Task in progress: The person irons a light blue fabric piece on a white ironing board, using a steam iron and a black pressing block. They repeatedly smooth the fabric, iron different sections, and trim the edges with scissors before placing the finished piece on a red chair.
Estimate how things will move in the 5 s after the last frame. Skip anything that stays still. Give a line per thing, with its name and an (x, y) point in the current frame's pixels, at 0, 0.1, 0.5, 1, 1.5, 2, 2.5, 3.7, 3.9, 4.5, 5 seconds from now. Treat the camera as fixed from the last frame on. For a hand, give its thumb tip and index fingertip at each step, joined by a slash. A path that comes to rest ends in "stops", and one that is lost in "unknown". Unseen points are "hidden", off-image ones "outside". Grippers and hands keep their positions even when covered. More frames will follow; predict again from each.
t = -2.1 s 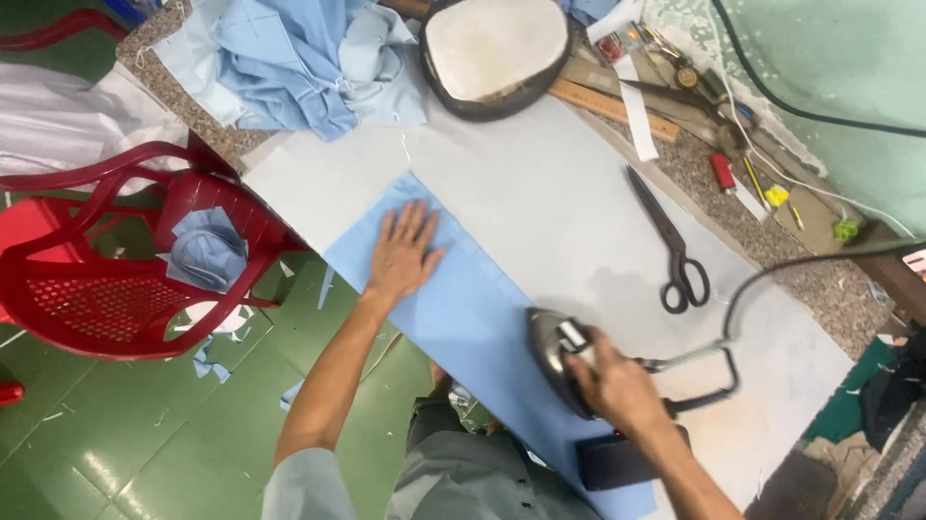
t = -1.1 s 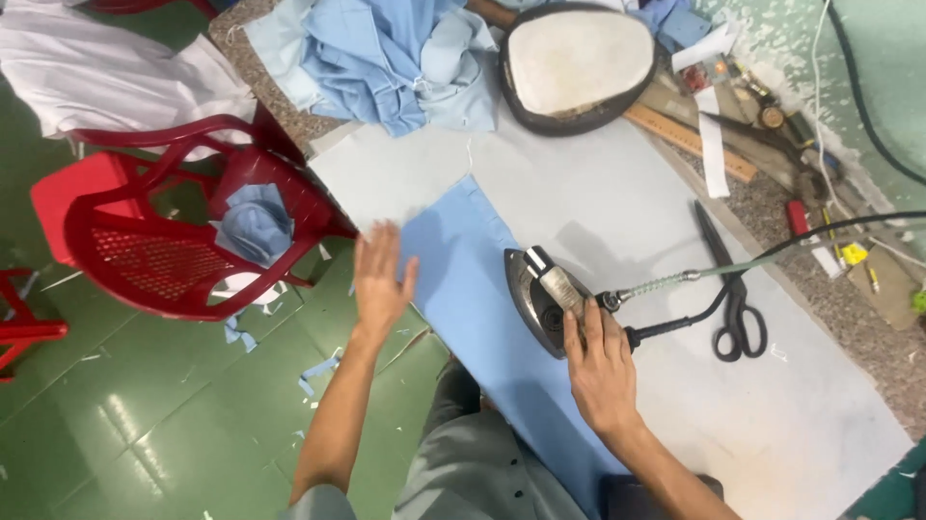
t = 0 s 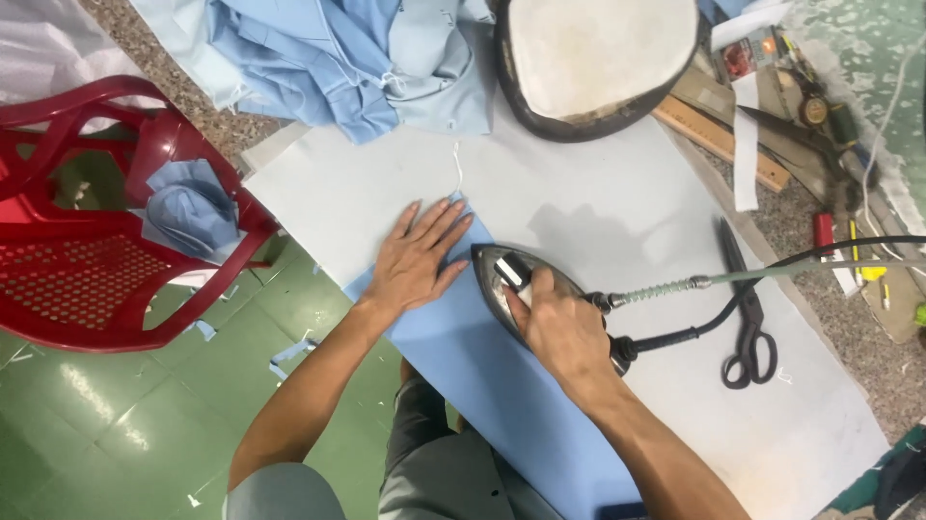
steam iron: (532, 298) (517, 277) (481, 239) (488, 257) (489, 265) (473, 231) (521, 312) (425, 228) (430, 232) (419, 222) (555, 187)
black pressing block: (622, 513) (622, 513) (622, 505) (622, 496) (607, 399) (574, 392) (590, 428) (590, 428) (597, 439) (511, 330) (440, 216)
light blue checked fabric panel: (499, 376) (501, 372) (512, 372) (512, 372) (512, 372) (512, 372) (520, 387) stops
left hand: (470, 263)/(473, 217) (458, 250)/(457, 204) (371, 243)/(356, 203) (671, 509)/(673, 482) (630, 444)/(640, 439) (584, 420)/(599, 393) (451, 289)/(440, 252) (387, 277)/(356, 248) (585, 460)/(599, 412) (547, 354)/(561, 337) (450, 251)/(454, 213)
right hand: (506, 297)/(539, 284) (495, 275)/(530, 264) (461, 221)/(501, 219) (473, 227)/(498, 211) (467, 238)/(502, 237) (449, 197)/(489, 197) (508, 298)/(539, 289) (394, 218)/(432, 206) (397, 217)/(439, 200) (388, 209)/(421, 193) (546, 166)/(575, 157)

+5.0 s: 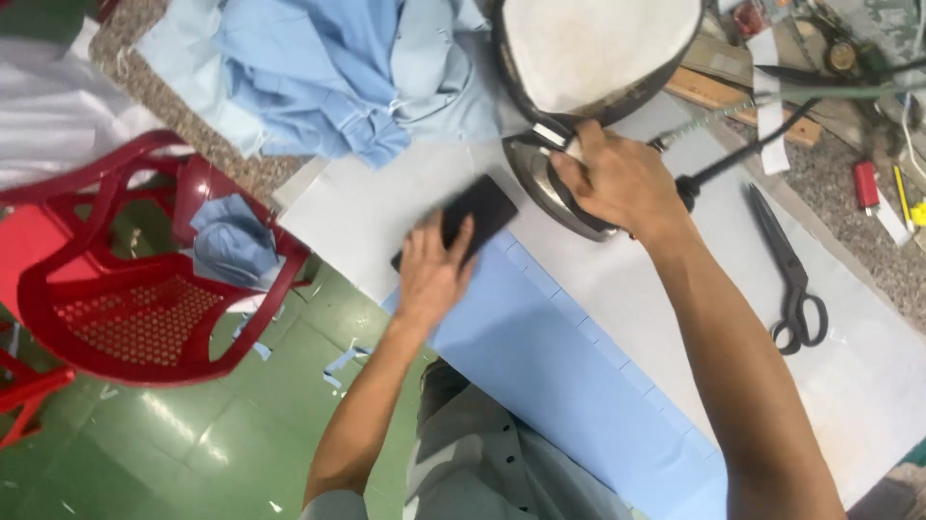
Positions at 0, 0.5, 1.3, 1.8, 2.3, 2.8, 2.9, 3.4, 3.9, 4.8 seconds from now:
steam iron: (567, 181) (587, 267) (651, 406) (689, 440) (724, 473) (753, 507) (759, 514) (754, 509) (742, 491) outside
black pressing block: (460, 225) (453, 214) (428, 208) stops
light blue checked fabric panel: (572, 376) (572, 376) (538, 364) (561, 369) (567, 383) (555, 373) stops
left hand: (474, 255)/(473, 220) (461, 235)/(463, 210) (701, 498)/(689, 469) outside/(737, 482) outside/(742, 485) outside outside outside outside outside
right hand: (555, 162)/(584, 148) (553, 269)/(589, 261) (627, 397)/(649, 385) (668, 422)/(693, 411) (705, 457)/(725, 446) (740, 496)/(760, 480) (745, 502)/(765, 486) (744, 495)/(762, 483) (729, 480)/(750, 462) outside/(785, 508)

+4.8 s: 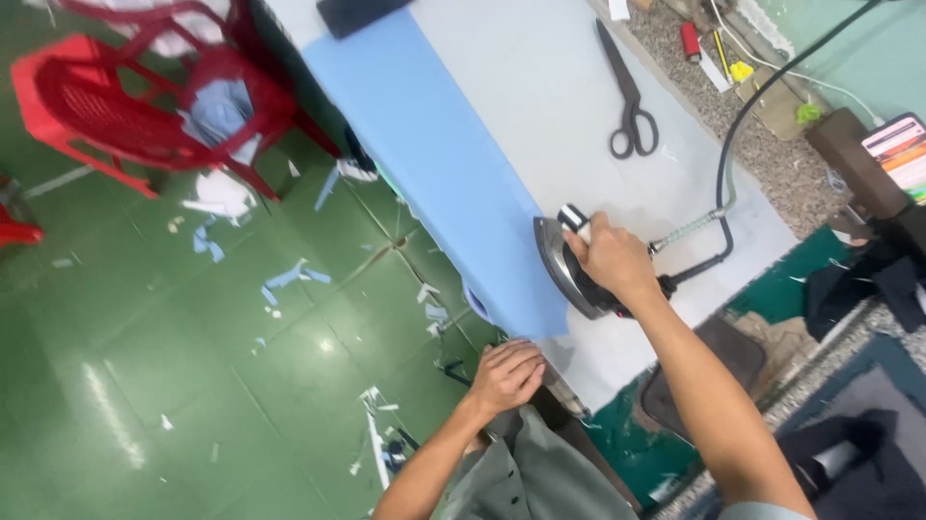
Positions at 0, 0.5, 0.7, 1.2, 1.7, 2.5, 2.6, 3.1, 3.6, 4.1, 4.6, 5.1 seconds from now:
steam iron: (582, 264) (599, 230) (575, 191) (521, 113) (599, 212) (628, 229) (629, 231) (668, 237) (716, 207) (731, 183) (712, 180) (712, 180)
black pressing block: (362, 9) (362, 9) (362, 9) (393, 11) (519, 191) (530, 194) (529, 194) (540, 225) (559, 163) (636, 77) (641, 52) (641, 52)
black tailor's scissors: (628, 94) (628, 94) (628, 94) (628, 94) (628, 94) (628, 94) (628, 94) (628, 94) (628, 94) (655, 43) (663, 25) (663, 25)
left hand: (544, 366)/(541, 362) (446, 266)/(450, 266) (399, 143)/(398, 123) (391, 25)/outside (498, 204)/(534, 191) (511, 209)/(545, 197) (510, 209)/(545, 197) (517, 240)/(557, 230) (544, 186)/(577, 159) (624, 100)/(656, 72) (497, 169)/(528, 149) (393, 23)/(408, 2)
right hand: (567, 234)/(594, 240) (571, 229)/(595, 238) (543, 196)/(566, 206) (515, 112)/(529, 140) (604, 216)/(606, 254) (640, 239)/(638, 265) (638, 238)/(638, 266) (670, 234)/(676, 261) (703, 200)/(714, 225) (717, 166)/(733, 195) (619, 210)/(661, 198) (562, 354)/(597, 358)

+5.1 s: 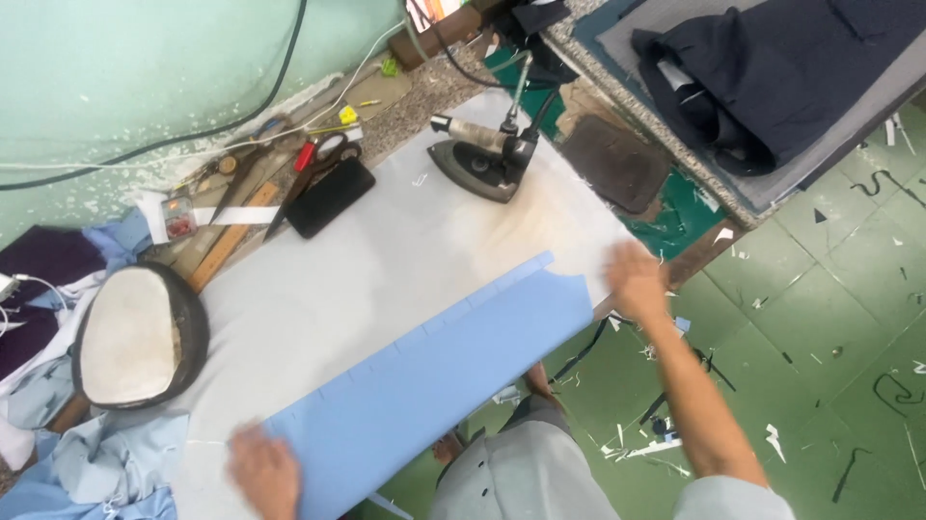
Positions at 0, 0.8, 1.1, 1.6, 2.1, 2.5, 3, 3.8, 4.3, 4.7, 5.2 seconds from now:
steam iron: (479, 162) (479, 162) (479, 162) (479, 162) (479, 162) (479, 162) (479, 162) (470, 148) (494, 163) (490, 271) (425, 322)
light blue checked fabric panel: (427, 376) (425, 378) (428, 380) (409, 421) (295, 262) (362, 261) (395, 331) (398, 324) (397, 329) (398, 334) (385, 331)
left hand: (273, 438)/(254, 422) (320, 405)/(293, 390) (295, 432)/(290, 432) (222, 477)/(231, 467) (34, 386)/(58, 374) (224, 436)/(191, 417) (299, 481)/(270, 466) (409, 436)/(370, 422) (530, 327)/(516, 296) (314, 349)/(287, 333) (362, 367)/(333, 347)
right hand: (607, 276)/(611, 247) (517, 279)/(503, 267) (508, 285)/(496, 265) (568, 308)/(569, 313) (534, 170)/(510, 145) (523, 242)/(521, 228) (544, 317)/(542, 298) (516, 150)/(508, 142) (487, 159)/(486, 131) (474, 285)/(494, 273) (395, 333)/(418, 322)

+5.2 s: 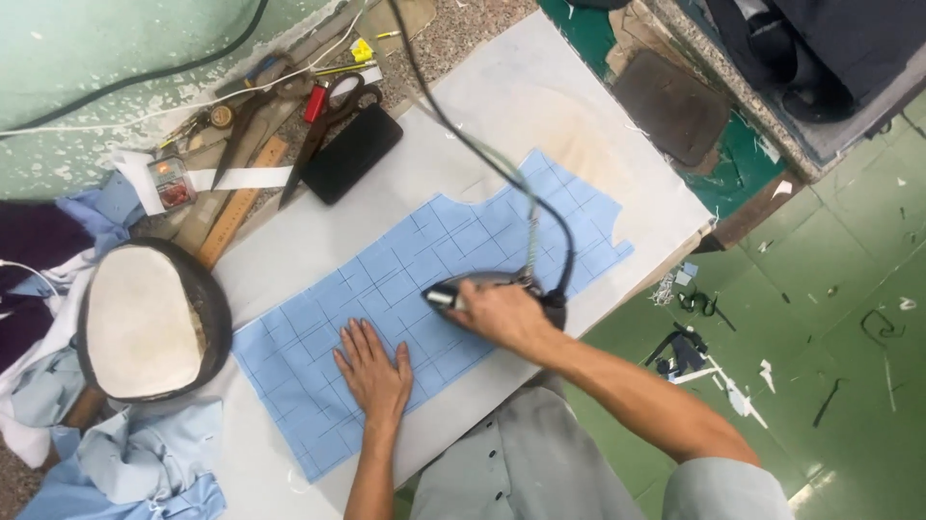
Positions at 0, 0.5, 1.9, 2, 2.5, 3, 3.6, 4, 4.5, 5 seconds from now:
steam iron: (485, 303) (584, 155) (378, 469) (334, 504) outside outside outside (427, 410) (564, 163) (562, 135)
left hand: (402, 345)/(367, 324) (403, 343)/(366, 322) (296, 496)/(264, 513) outside (284, 516)/outside (328, 467)/(291, 462) (334, 494)/(282, 503) (359, 460)/(309, 466) (380, 325)/(335, 322) (380, 168)/(345, 141)
right hand: (451, 316)/(472, 302) (562, 151)/(582, 141) (390, 436)/(384, 397) (349, 466)/(347, 425) (289, 502)/(301, 462) (318, 484)/(332, 445) (298, 512)/(302, 478) (446, 395)/(450, 362) (542, 156)/(556, 134) (587, 182)/(577, 130)

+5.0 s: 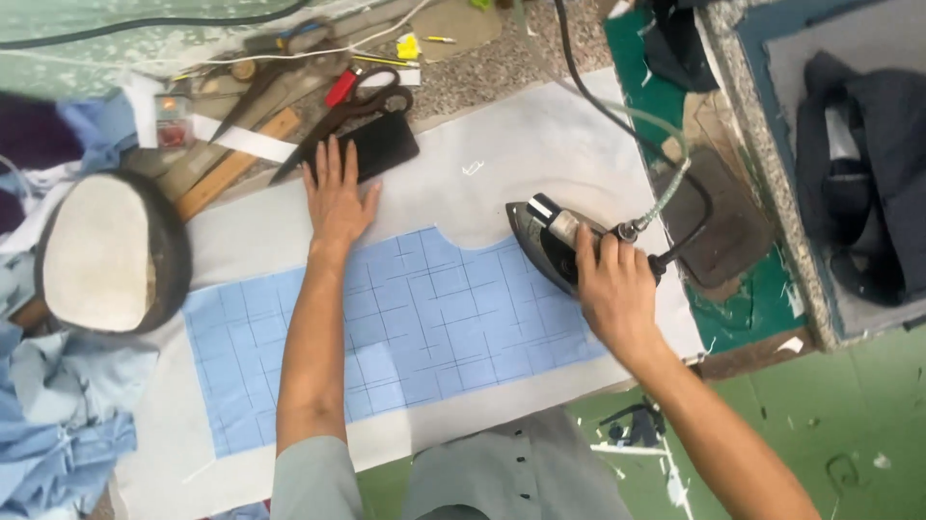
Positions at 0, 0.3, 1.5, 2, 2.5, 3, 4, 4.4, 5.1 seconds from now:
steam iron: (557, 243) (554, 244) (339, 357) (244, 339) (461, 316) (564, 250) (455, 383) (502, 394) (586, 379)
black pressing block: (368, 150) (366, 146) (213, 414) (217, 416) (310, 361) (467, 338) (318, 410) (389, 384) (428, 371)
left hand: (379, 184)/(351, 144) (378, 178)/(360, 135) (238, 419)/(199, 418) (244, 422)/(201, 418) (323, 387)/(306, 357) (481, 364)/(483, 328) (327, 435)/(320, 388) (395, 409)/(397, 365) (434, 396)/(438, 352)
right hand: (577, 282)/(584, 231) (543, 240)/(568, 216) (317, 360)/(335, 321) (201, 335)/(240, 314) (437, 288)/(471, 290) (549, 218)/(574, 203) (439, 407)/(426, 369) (484, 417)/(495, 385) (565, 402)/(572, 369)

